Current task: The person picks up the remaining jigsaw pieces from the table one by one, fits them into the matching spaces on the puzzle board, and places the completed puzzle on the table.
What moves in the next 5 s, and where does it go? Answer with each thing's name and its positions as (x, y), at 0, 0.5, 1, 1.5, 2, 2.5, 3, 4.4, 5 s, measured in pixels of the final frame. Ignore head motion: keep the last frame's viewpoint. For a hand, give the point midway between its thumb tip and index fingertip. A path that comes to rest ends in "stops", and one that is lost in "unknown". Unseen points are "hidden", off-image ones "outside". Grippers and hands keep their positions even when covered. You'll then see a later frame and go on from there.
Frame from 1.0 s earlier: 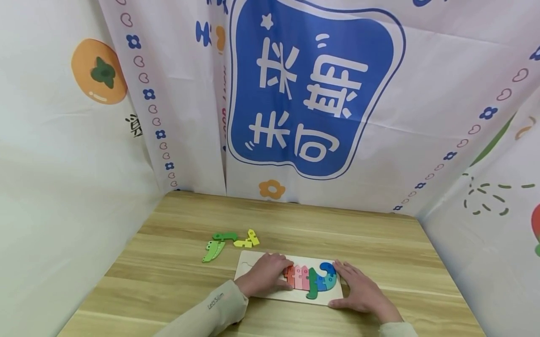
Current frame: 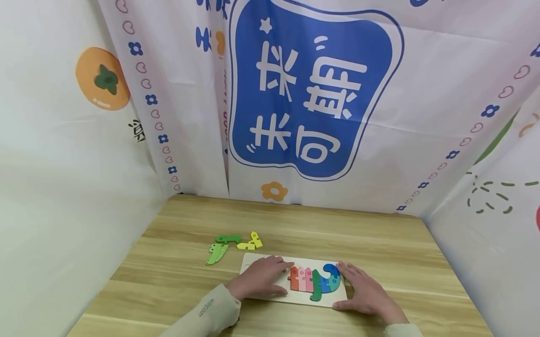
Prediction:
bright yellow puzzle piece: (256, 240) (256, 240) (256, 240) (256, 240) (256, 239) (259, 239) (266, 238) (277, 250) (285, 276)
left hand: (283, 278) (252, 275) (251, 275) (251, 246) (250, 238) (253, 238) (260, 236) (271, 250) (279, 276)

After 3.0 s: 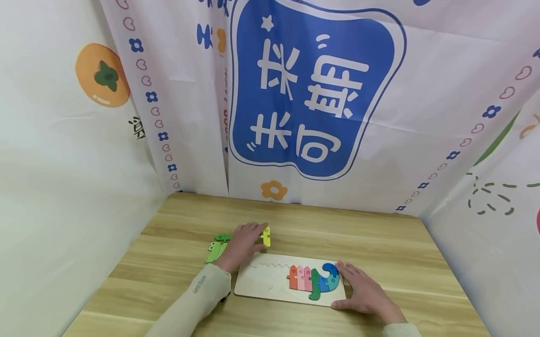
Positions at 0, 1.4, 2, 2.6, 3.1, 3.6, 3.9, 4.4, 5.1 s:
bright yellow puzzle piece: (266, 237) (276, 249) (285, 275) stops
left hand: (260, 235) (271, 249) (278, 275) (279, 276) (281, 276) (281, 277) (281, 277) (277, 268) (226, 237)

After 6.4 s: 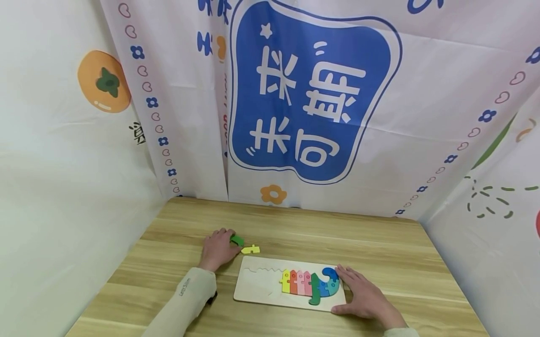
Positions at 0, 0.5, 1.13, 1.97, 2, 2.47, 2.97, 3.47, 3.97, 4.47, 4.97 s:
dark green leg puzzle piece: (236, 240) (236, 238) (238, 238) (241, 242) (241, 242) (243, 238) (260, 249) (273, 272) (277, 282) stops
left hand: (231, 240) (230, 238) (230, 238) (234, 244) (234, 244) (236, 238) (253, 250) (267, 272) (270, 281) stops

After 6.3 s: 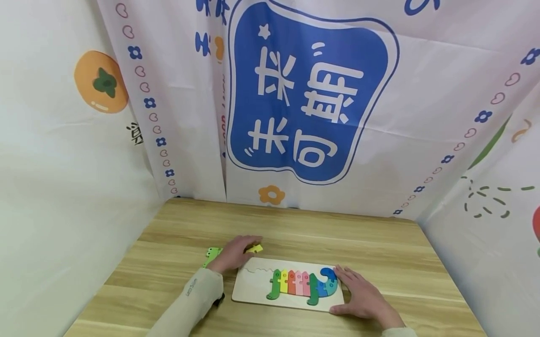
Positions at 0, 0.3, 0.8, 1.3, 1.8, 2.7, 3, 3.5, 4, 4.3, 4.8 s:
pale yellow puzzle piece: (254, 249) (250, 245) (251, 244) (250, 243) (248, 244) (247, 241) (249, 242) (249, 244) (255, 252) (261, 265) (267, 275)
left hand: (250, 244) (244, 241) (245, 241) (245, 238) (240, 238) (242, 240) (242, 241) (245, 238) (248, 248) (254, 259) (262, 269)

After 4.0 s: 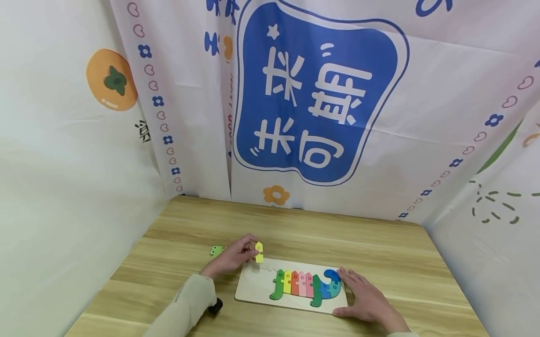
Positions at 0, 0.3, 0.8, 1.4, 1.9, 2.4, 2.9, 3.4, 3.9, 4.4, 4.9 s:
pale yellow puzzle piece: (259, 252) (265, 265) (271, 275) stops
left hand: (252, 247) (258, 259) (266, 269) (268, 273) (268, 274) (268, 273) (250, 258) (213, 251) (211, 254) (212, 248) (217, 245)

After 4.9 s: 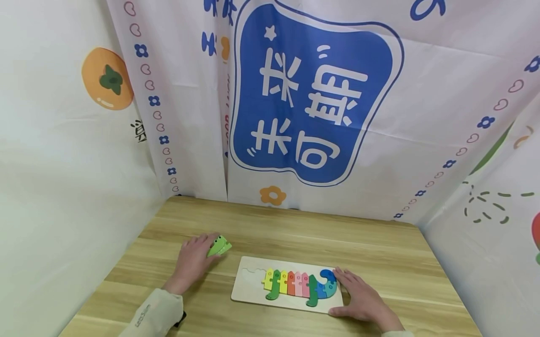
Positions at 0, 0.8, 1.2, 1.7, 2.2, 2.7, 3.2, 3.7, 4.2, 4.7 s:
light green crocodile head piece: (219, 246) (243, 267) (254, 277) (256, 277) (255, 277) (255, 277) (255, 277) (254, 277) (256, 271) hidden
left hand: (213, 245) (237, 264) (249, 274) (251, 275) (250, 274) (250, 274) (249, 273) (240, 276) (239, 271) unknown

